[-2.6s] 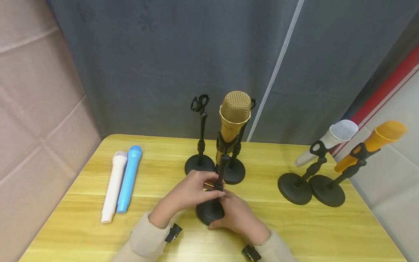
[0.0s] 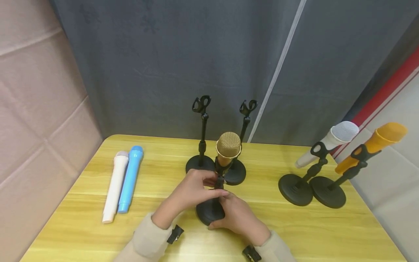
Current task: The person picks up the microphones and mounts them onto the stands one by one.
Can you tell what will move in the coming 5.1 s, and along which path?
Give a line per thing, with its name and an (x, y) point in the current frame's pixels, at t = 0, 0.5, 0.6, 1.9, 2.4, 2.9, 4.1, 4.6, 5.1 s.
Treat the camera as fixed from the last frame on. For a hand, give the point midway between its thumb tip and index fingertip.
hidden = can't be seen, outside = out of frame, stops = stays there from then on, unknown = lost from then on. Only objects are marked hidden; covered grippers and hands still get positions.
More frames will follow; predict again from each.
gold microphone: (226, 154) (226, 154) (226, 154) (226, 155) (226, 154) (226, 154) (254, 157) (273, 154) (284, 147)
black microphone stand: (217, 192) (218, 192) (218, 192) (218, 192) (218, 192) (218, 193) (241, 193) (258, 188) (267, 182)
left hand: (225, 191) (225, 192) (225, 192) (222, 192) (218, 201) (210, 215) (233, 217) (248, 216) (258, 207)
right hand: (211, 211) (212, 210) (212, 210) (211, 211) (211, 211) (214, 211) (234, 216) (248, 214) (259, 208)

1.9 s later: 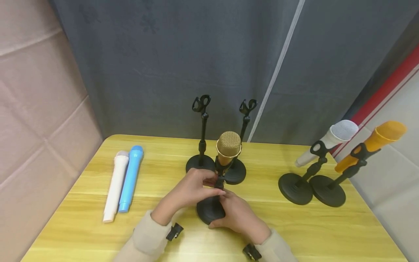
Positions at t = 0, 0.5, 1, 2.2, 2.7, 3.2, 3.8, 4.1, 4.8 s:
gold microphone: (226, 154) (226, 154) (227, 154) (254, 156) (273, 153) (284, 147) (288, 140) stops
black microphone stand: (218, 191) (218, 191) (218, 192) (241, 192) (258, 187) (267, 181) (272, 173) stops
left hand: (223, 191) (219, 200) (210, 214) (233, 216) (248, 215) (259, 206) (264, 198) (265, 197) (253, 198)
right hand: (212, 210) (211, 211) (214, 210) (235, 215) (249, 213) (259, 207) (264, 197) (264, 197) (269, 195)

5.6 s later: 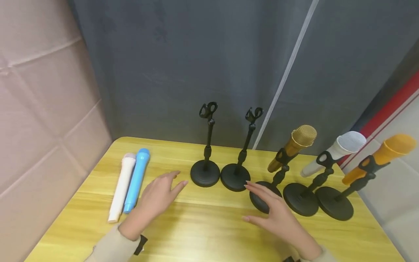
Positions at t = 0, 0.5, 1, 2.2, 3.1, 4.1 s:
blue microphone: (137, 180) (137, 180) (138, 178) (141, 181) (145, 180) (177, 155)
black microphone stand: (244, 152) (244, 152) (244, 152) (244, 151) (244, 154) (242, 167)
left hand: (183, 178) (151, 174) (144, 173) (142, 171) (146, 173) (184, 153)
right hand: (244, 202) (247, 176) (244, 163) (242, 145) (238, 153) (234, 167)

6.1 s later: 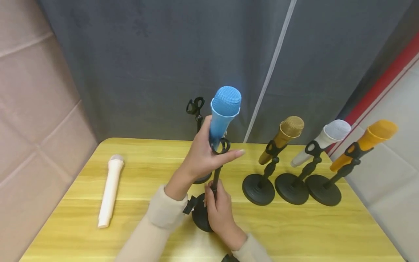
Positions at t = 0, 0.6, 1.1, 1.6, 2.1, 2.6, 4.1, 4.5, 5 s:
blue microphone: (221, 122) (223, 127) (223, 134) (222, 138) (222, 143) (223, 140) (223, 136) stops
left hand: (233, 134) (233, 134) (233, 138) (233, 139) (234, 145) (236, 145) (206, 158) (217, 184) (221, 195)
right hand: (206, 189) (206, 189) (206, 189) (206, 189) (206, 189) (205, 189) (204, 203) (206, 212) (207, 215)

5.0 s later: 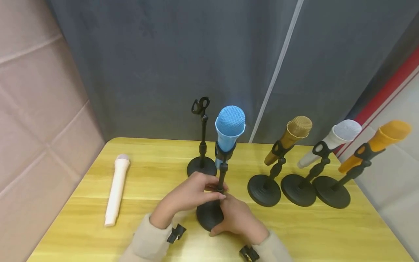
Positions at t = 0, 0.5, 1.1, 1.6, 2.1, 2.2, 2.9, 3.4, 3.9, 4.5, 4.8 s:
blue microphone: (228, 136) (228, 136) (227, 143) (226, 150) (225, 157) stops

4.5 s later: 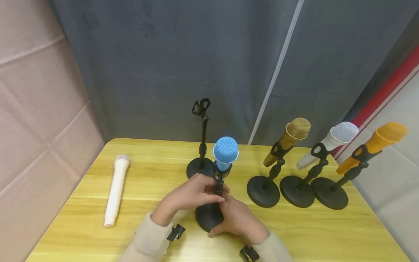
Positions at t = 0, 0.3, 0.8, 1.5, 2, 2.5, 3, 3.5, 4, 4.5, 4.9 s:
blue microphone: (224, 159) (223, 158) (223, 158) (223, 158) (223, 158) (225, 158) (229, 159) (237, 153) (238, 150) (240, 146) (239, 144)
black microphone stand: (217, 197) (217, 197) (217, 196) (217, 196) (216, 196) (218, 196) (221, 195) (227, 189) (229, 185) (230, 181) (230, 179)
left hand: (226, 198) (227, 197) (226, 199) (225, 199) (216, 208) (206, 222) (211, 219) (220, 212) (222, 208) (223, 204) (223, 201)
right hand: (211, 215) (210, 214) (211, 214) (211, 213) (210, 218) (210, 220) (216, 220) (222, 214) (223, 208) (223, 204) (224, 202)

